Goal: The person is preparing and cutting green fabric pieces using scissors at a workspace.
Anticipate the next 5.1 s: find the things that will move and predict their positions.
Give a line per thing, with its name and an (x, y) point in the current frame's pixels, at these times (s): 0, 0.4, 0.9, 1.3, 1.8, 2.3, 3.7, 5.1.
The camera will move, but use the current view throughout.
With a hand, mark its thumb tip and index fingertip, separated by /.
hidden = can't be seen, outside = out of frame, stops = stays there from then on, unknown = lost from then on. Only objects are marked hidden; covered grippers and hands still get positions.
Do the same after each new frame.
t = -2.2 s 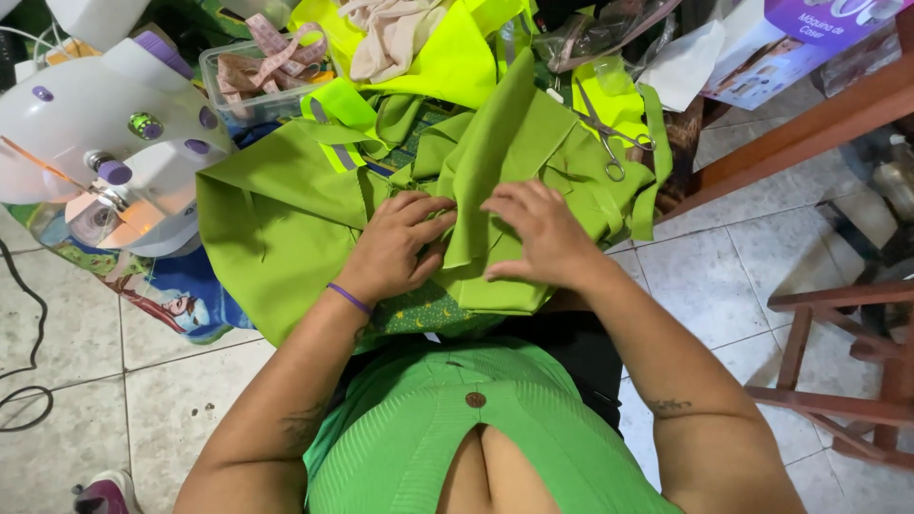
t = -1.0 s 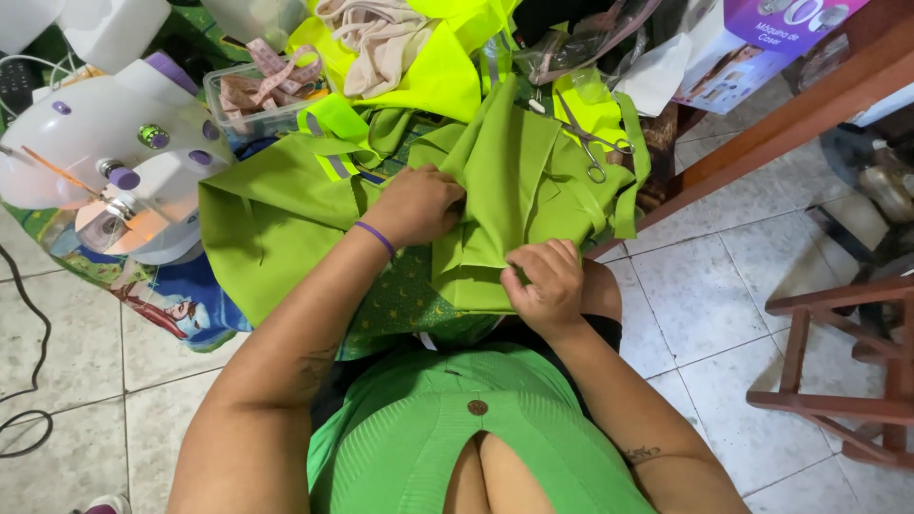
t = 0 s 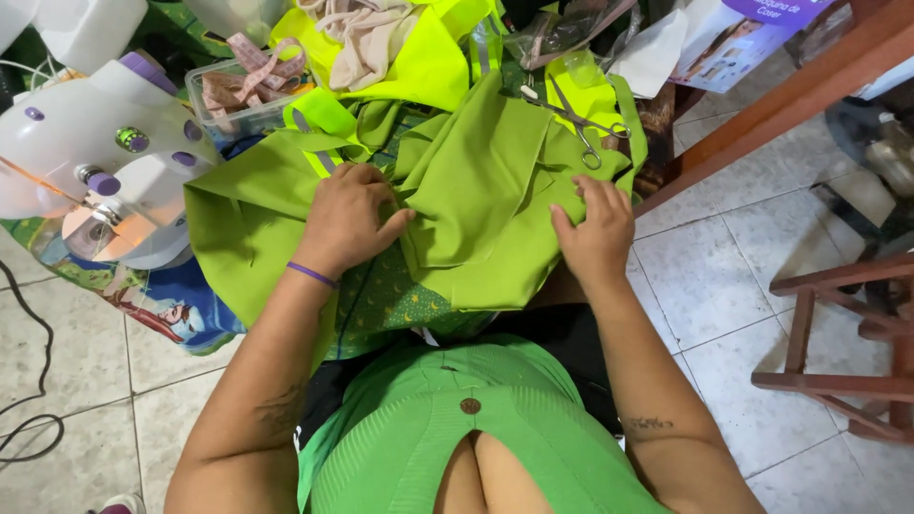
large folded green fabric piece: (486, 200) (492, 196) (486, 202) (484, 206) (487, 205) (497, 207) (593, 137) (598, 88)
small green fabric scrap: (557, 163) (557, 163) (557, 163) (561, 163) (575, 92) stops
short green fabric strip: (563, 177) (565, 164) (604, 95) (585, 112) hidden hidden hidden hidden
left hand: (411, 213)/(390, 208) (404, 212)/(393, 210) (401, 243)/(388, 239) (397, 247)/(390, 249) (401, 246)/(385, 252) (405, 245)/(405, 251) (496, 36)/outside outside
right hand: (559, 204)/(575, 181) (581, 165)/(583, 163) (603, 105)/(636, 57) (559, 181)/(563, 169) (568, 176)/(572, 162) (531, 327)/(536, 325) (765, 129)/(807, 70) outside

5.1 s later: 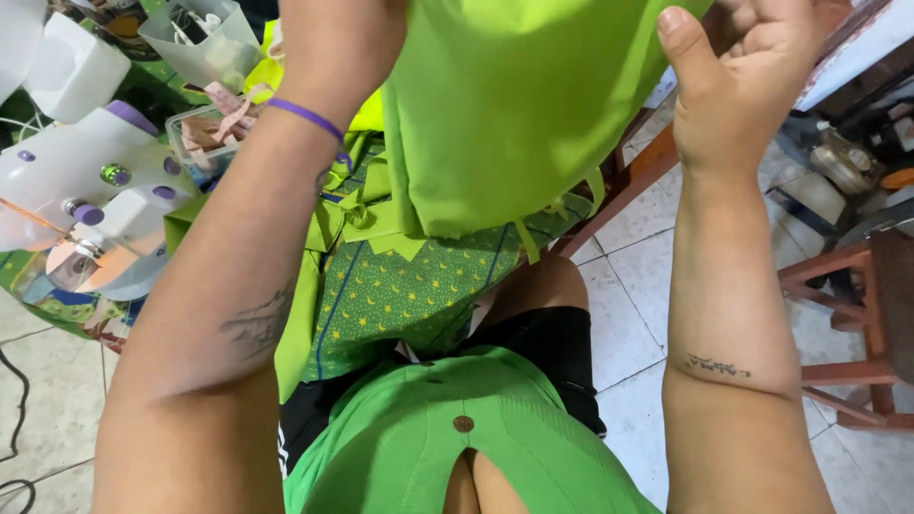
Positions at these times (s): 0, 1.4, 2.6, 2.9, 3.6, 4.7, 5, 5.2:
large folded green fabric piece: (507, 107) (442, 215) (429, 220) (428, 222) (423, 224) (430, 221) (426, 229) (426, 230)
left hand: (378, 7)/outside (390, 259)/(398, 241) (354, 247)/(354, 225) (359, 250)/(356, 224) (360, 246)/(361, 241) (372, 247)/(375, 242) (352, 247)/(359, 238) (353, 246)/(359, 241)
right hand: (667, 5)/outside (524, 240)/(532, 211) (502, 181)/(508, 164) (504, 174)/(506, 167) (490, 219)/(490, 197) (505, 204)/(507, 179) (507, 215)/(506, 197) (508, 218)/(507, 199)

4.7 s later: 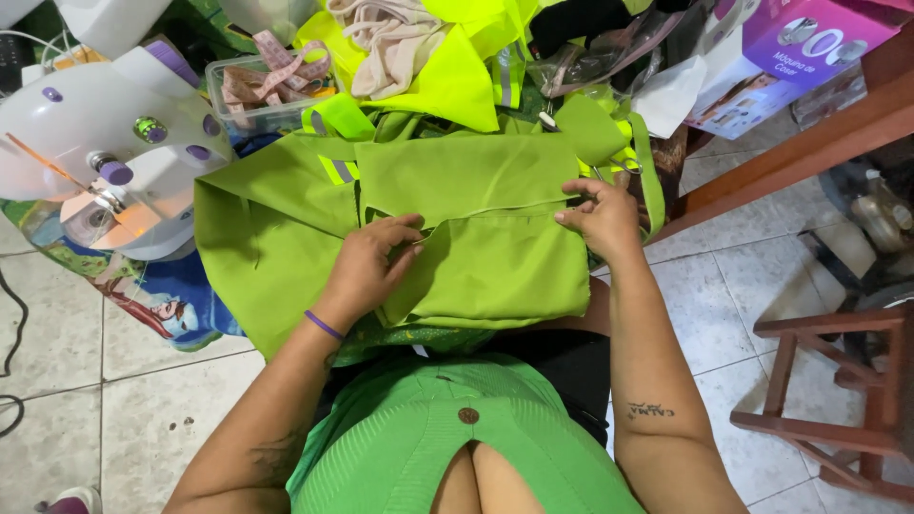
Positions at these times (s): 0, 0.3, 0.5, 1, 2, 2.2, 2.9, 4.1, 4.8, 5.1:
left hand: (417, 246)/(420, 241) (393, 240)/(402, 231) (395, 241)/(401, 234) (389, 233)/(386, 234) (465, 281)/(455, 233) (465, 287)/(452, 232) (472, 290)/(451, 232) (478, 296)/(451, 232) (487, 313)/(452, 233) (489, 313)/(462, 237)
right hand: (558, 219)/(565, 192) (560, 232)/(562, 211) (560, 235)/(563, 214) (555, 216)/(559, 201) (450, 276)/(471, 225) (448, 284)/(479, 223) (531, 261)/(551, 216) (582, 316)/(582, 320) (583, 303)/(576, 296) (576, 306)/(574, 302)

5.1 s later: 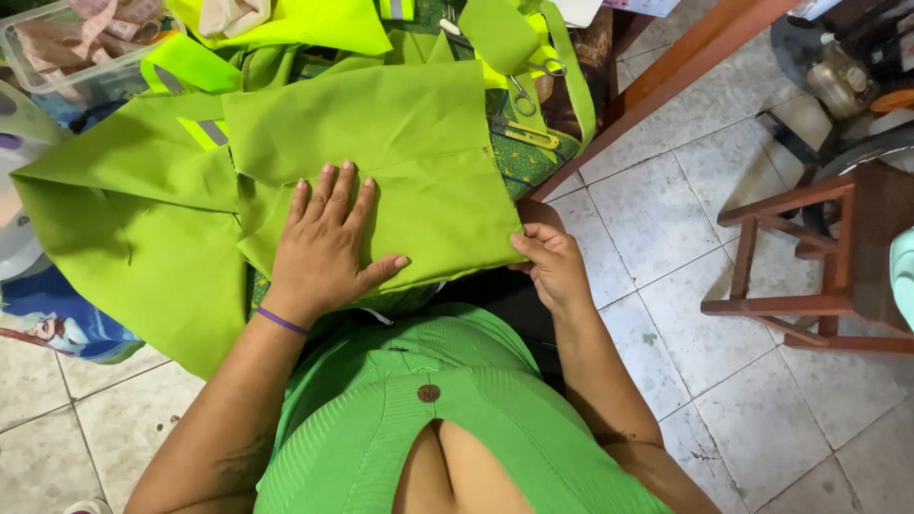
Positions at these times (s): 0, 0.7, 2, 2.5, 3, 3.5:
left hand: (412, 264)/(370, 185) (488, 231)/(459, 149) (480, 230)/(459, 149) (485, 232)/(457, 146) (482, 228)/(456, 149) (466, 196)/(437, 114)
right hand: (514, 235)/(513, 231) (510, 225)/(510, 226) (443, 188)/(472, 157) (416, 124)/(458, 90) (485, 62)/(524, 40) (543, 89)/(577, 67)

